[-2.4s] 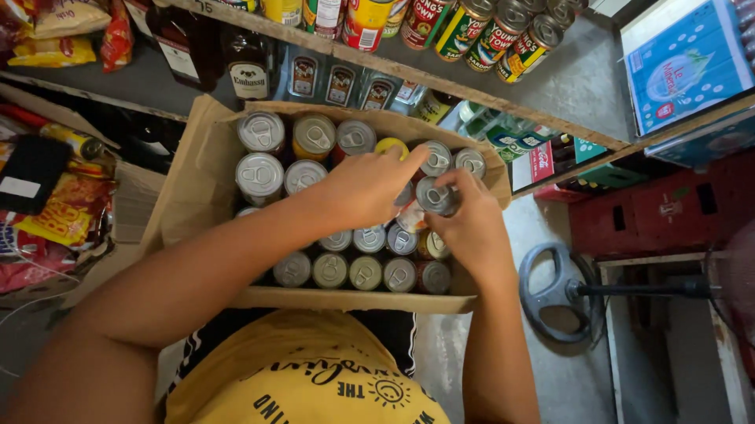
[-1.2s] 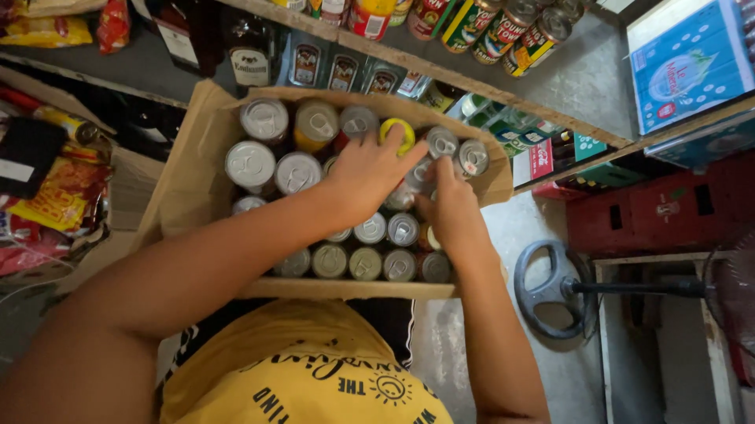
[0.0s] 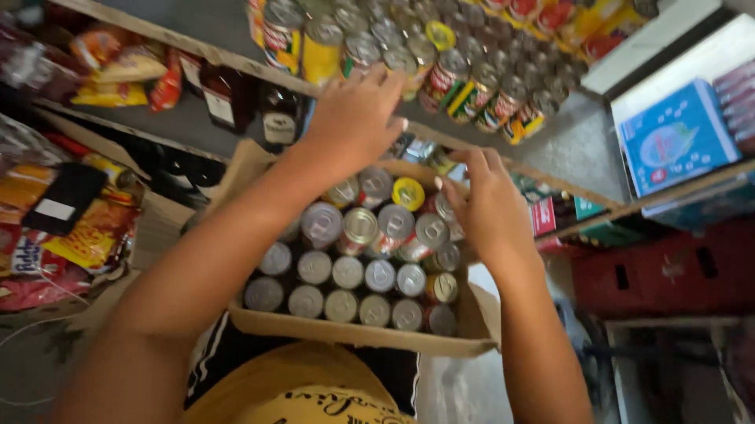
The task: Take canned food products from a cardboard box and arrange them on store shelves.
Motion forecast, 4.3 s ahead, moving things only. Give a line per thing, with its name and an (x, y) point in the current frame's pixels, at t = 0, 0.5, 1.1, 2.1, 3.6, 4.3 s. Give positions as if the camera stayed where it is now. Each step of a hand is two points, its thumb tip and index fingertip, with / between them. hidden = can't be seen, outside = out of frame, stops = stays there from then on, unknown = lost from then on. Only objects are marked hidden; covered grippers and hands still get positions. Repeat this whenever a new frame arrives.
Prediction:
dark red and green can with silver lid: (361, 53) (356, 39) (357, 42) (377, 70) (484, 304) (477, 299)
yellow and red can with gold lid: (418, 65) (390, 60) (395, 68) (416, 90) (480, 258) (468, 247)
left hand: (399, 126)/(398, 84) (351, 75)/(361, 38) (346, 70)/(356, 35) (373, 90)/(383, 42) (469, 326)/(496, 297) (464, 307)/(491, 288)
right hand: (441, 184)/(458, 156) (405, 99)/(411, 51) (403, 98)/(416, 71) (410, 104)/(432, 74) (484, 281)/(493, 249) (495, 309)/(490, 284)

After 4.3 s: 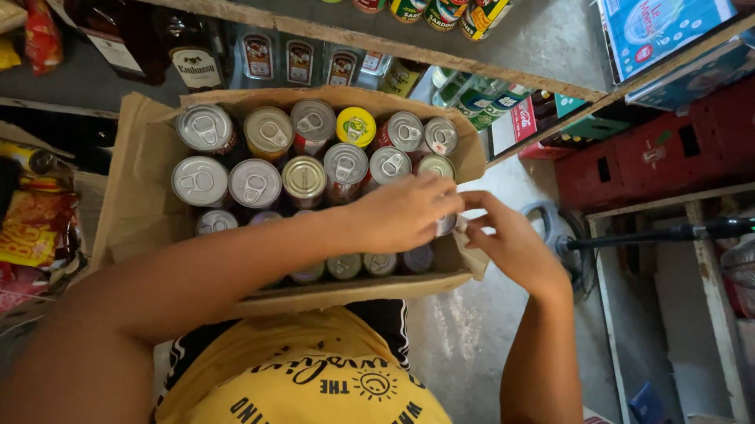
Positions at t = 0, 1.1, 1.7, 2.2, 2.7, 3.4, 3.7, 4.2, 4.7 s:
dark red and green can with silver lid: (444, 221) (441, 211) (439, 214) (419, 211) stops
yellow can with gold pull-tab lid: outside outside outside outside outside outside outside outside (323, 4)
left hand: (433, 231)/(458, 206) (425, 184)/(435, 175) (416, 180)/(433, 160) (349, 1)/outside outside outside outside outside outside
right hand: (465, 227)/(458, 202) (439, 226)/(465, 193) (437, 233)/(466, 186) (436, 75)/(465, 10) outside outside outside outside (358, 42)/outside

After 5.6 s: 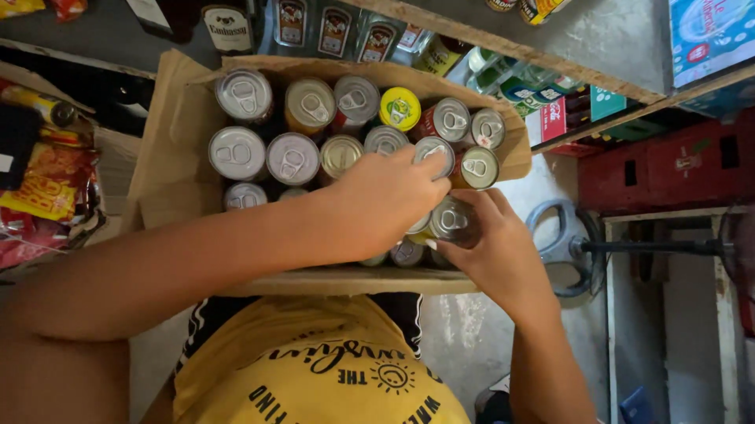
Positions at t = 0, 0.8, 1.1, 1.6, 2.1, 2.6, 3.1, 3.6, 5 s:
Young's Town can with yellow stripe: (416, 219) (396, 213) (394, 213) (385, 211) (309, 205) stops
yellow can with gold pull-tab lid: (446, 220) (428, 202) (424, 206) (418, 206) (355, 216) stops
yellow and red 555 can: hidden hidden hidden hidden hidden outside outside outside (196, 232)
tan-orange can with gold lid: outside outside outside outside outside outside outside outside (328, 224)
left hand: (397, 226)/(425, 196) (377, 212)/(403, 190) (379, 204)/(405, 177) (376, 224)/(411, 168) outside outside outside outside (285, 250)/(288, 176)
right hand: (438, 247)/(454, 194) (424, 224)/(447, 178) (421, 229)/(441, 182) (424, 233)/(443, 201) (399, 118)/(414, 61) outside outside outside (334, 248)/(331, 188)

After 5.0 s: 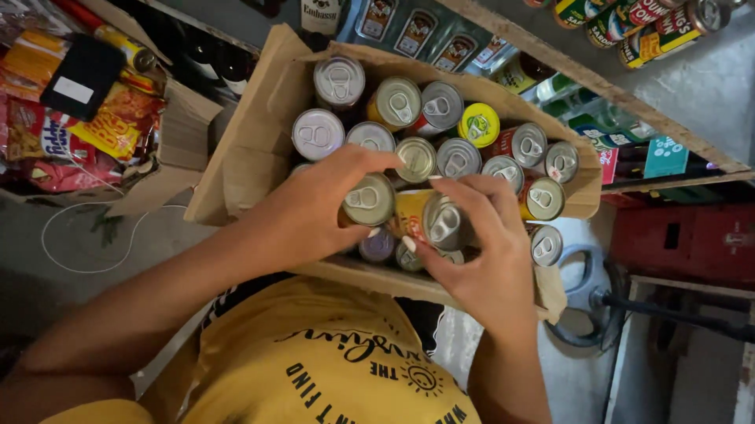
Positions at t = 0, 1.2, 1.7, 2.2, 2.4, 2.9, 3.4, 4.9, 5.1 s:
Young's Town can with yellow stripe: (456, 198) (456, 198) (456, 198) (456, 198) (456, 198) (484, 211) (470, 208) (447, 200) (447, 200)
yellow can with gold pull-tab lid: (507, 221) (507, 221) (507, 232) (506, 239) (514, 236) (505, 233) (505, 218) (489, 222) (489, 222)
yellow and red 555 can: (367, 200) (365, 199) (365, 185) (353, 180) stops
tan-orange can with gold lid: (427, 218) (403, 211) (406, 204) stops
left hand: (372, 233)/(399, 162) (352, 218)/(387, 187) (355, 225)/(397, 172) (376, 232)/(404, 174) (420, 249)/(452, 189) (439, 220)/(478, 192) (444, 240)/(489, 184) outside outside
right hand: (420, 243)/(442, 184) (405, 237)/(398, 186) (434, 245)/(453, 186) (503, 255)/(527, 219) (508, 268)/(535, 221) (485, 253)/(513, 207) (486, 246)/(537, 196) outside (492, 13)/outside

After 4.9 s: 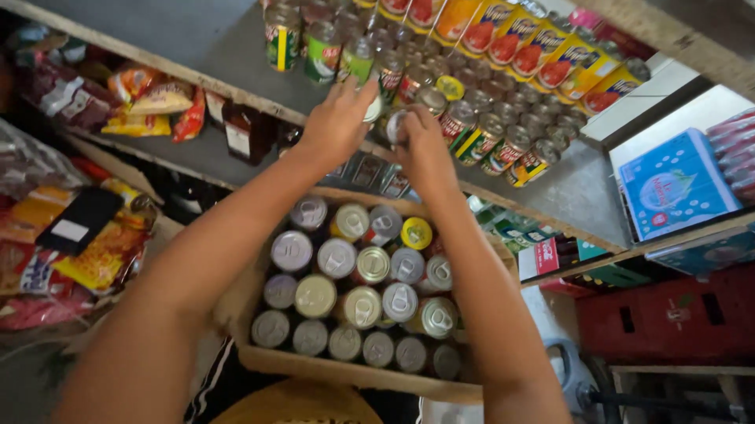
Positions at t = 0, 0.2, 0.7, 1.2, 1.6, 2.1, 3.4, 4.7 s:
green 555 can: (369, 110) (367, 142) (272, 295) (268, 298) (261, 305) (260, 308) (274, 291) (274, 291)
green and yellow can with silver lid: (398, 127) (395, 158) (337, 302) (258, 342) (226, 357) (221, 357) (276, 327) (276, 327)
light green Fresca sardines can: (429, 105) (429, 105) (429, 105) (429, 105) (429, 105) (429, 105) (427, 111) (387, 201)
red Young's Town can: (455, 124) (455, 124) (455, 124) (455, 124) (455, 124) (455, 124) (455, 124) (445, 198)
left hand: (362, 127)/(372, 88) (369, 160)/(368, 123) (278, 317)/(272, 249) (262, 326)/(274, 273) (243, 332)/(273, 285) (233, 312)/(278, 283) (413, 138)/(435, 100) (384, 245)/(394, 167)
right hand: (400, 153)/(403, 132) (398, 185)/(408, 166) (379, 311)/(397, 289) (304, 354)/(316, 325) (273, 379)/(279, 350) (270, 380)/(242, 355) (467, 166)/(478, 120) (442, 228)/(437, 178)

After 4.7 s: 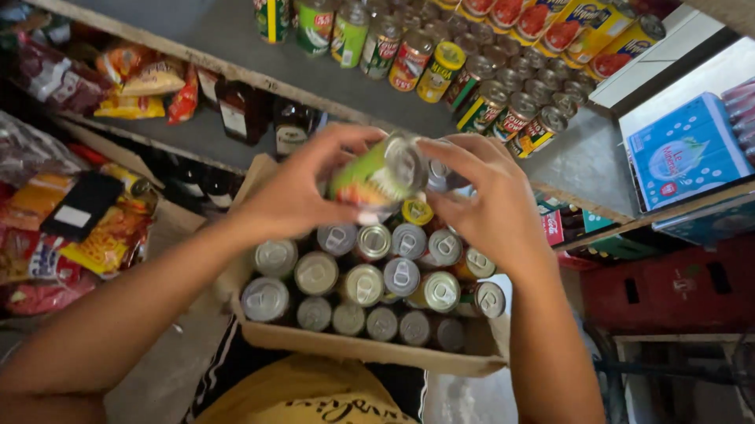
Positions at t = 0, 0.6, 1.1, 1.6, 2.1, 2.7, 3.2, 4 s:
light green Fresca sardines can: (377, 174) (323, 299) (313, 312) (303, 318) (304, 334) (328, 325) stops
red Young's Town can: (438, 171) (418, 319) (372, 319) (350, 332) (343, 333) (355, 336) stops
green Young's Town can with yellow stripe: (481, 108) (481, 108) (481, 108) (481, 108) (481, 108) (481, 108) (479, 121) (502, 214)
green and red Young's Town can: (512, 119) (512, 119) (512, 119) (512, 119) (512, 119) (512, 119) (510, 138) (529, 243)
left hand: (371, 219)/(380, 138) (328, 333)/(341, 254) (328, 323)/(317, 266) (294, 349)/(316, 299) (308, 342)/(328, 318) (469, 154)/(494, 127) (475, 144)/(497, 111) (504, 233)/(523, 177)
right hand: (430, 200)/(424, 148) (419, 349)/(405, 280) (364, 326)/(358, 276) (341, 358)/(337, 303) (348, 353)/(353, 322) (525, 170)/(542, 133) (515, 166)/(532, 138) (532, 253)/(568, 223)

